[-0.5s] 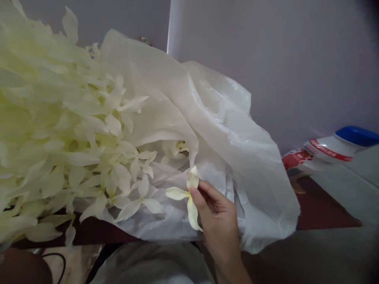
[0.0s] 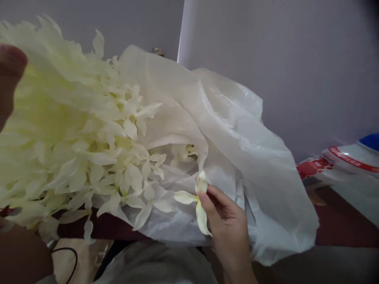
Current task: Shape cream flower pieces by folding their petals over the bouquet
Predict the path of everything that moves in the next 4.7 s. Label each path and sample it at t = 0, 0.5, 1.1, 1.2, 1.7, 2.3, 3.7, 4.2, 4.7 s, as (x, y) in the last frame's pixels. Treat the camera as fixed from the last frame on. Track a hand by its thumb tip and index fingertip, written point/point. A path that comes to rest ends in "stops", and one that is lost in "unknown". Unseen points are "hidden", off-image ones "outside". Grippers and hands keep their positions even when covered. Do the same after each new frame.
right hand: (197, 190)/(193, 186) (196, 191)/(194, 188) (195, 200)/(192, 194) (195, 200)/(192, 195) (196, 198)/(191, 195) (199, 189)/(197, 192) (199, 190)/(201, 187) (198, 189)/(200, 188) (197, 192)/(201, 188)

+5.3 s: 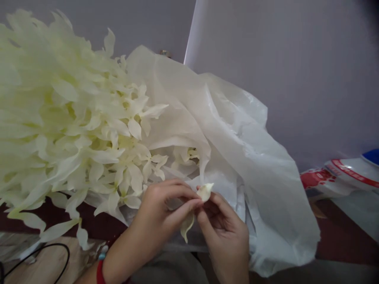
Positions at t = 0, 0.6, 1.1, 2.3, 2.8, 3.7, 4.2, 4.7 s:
cream three-petal flower stack: (198, 202) (199, 200) (207, 197) (202, 201) (200, 201) (198, 202) stops
left hand: (202, 200)/(205, 208) (193, 203)/(197, 213) (195, 206)/(202, 212) unknown
right hand: (195, 204)/(194, 197) (199, 202)/(194, 204) (203, 197)/(202, 195) (202, 195)/(199, 197) (199, 196)/(193, 204) (198, 202)/(191, 214) (200, 201)/(191, 220) (199, 201)/(188, 214)

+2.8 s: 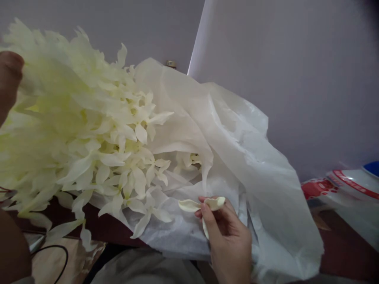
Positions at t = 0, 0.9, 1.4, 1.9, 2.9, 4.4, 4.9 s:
right hand: (201, 201)/(196, 209) (201, 207)/(194, 219) (203, 206)/(194, 225) (201, 206)/(190, 219) (200, 206)/(197, 228) (212, 199)/(201, 213) (211, 199)/(198, 203)

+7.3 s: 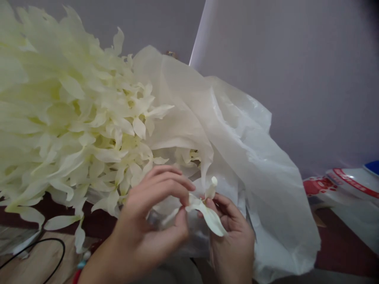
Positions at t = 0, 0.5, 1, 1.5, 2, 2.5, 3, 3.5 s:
cream three-petal flower stack: (205, 204) (201, 205) (199, 204) (200, 197) (199, 202) (198, 206) stops
cream fabric flower piece: (188, 205) (131, 177) (78, 152) stops
right hand: (203, 197)/(204, 198) (201, 198)/(199, 200) (199, 202)/(206, 198) (198, 205)/(197, 204) (199, 206)/(204, 199) (200, 209)/(203, 200) (200, 209)/(202, 204) (202, 203)/(202, 205)

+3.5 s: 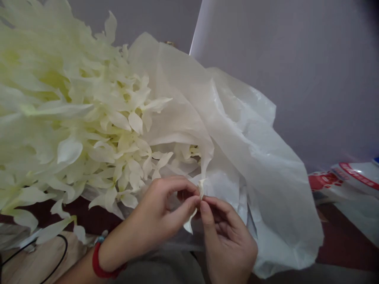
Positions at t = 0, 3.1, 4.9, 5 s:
thick cream flower stack: hidden (212, 162) (220, 243) (218, 243)
left hand: (202, 196)/(202, 208) (165, 225)/(175, 237) (193, 229)/(178, 250) (191, 228)/(174, 253)
right hand: (201, 200)/(201, 201) (227, 157)/(222, 162) unknown

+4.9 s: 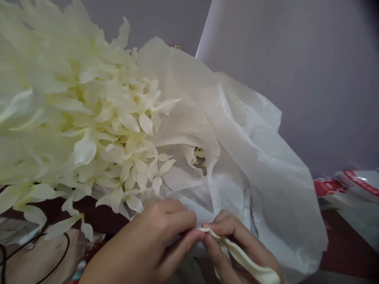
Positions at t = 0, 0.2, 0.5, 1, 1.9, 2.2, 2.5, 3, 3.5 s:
thick cream flower stack: (228, 245) (226, 245) (219, 223) (219, 233) (219, 243) (212, 234) (206, 208) (195, 253) (197, 253)
left hand: (201, 230)/(186, 251) (199, 230)/(182, 253) (198, 220)/(188, 244) (179, 224)/(179, 245) (185, 249)/(167, 267) (183, 238)/(165, 256) (191, 243)/(175, 265) (206, 243)/(188, 254) (200, 248)/(174, 273)

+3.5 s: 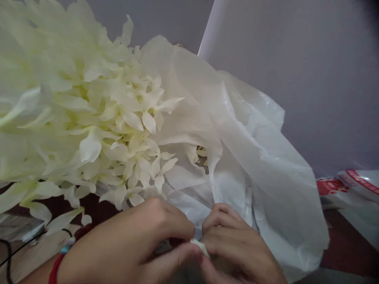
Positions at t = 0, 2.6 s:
left hand: (205, 244)/(178, 268) (205, 244)/(195, 257)

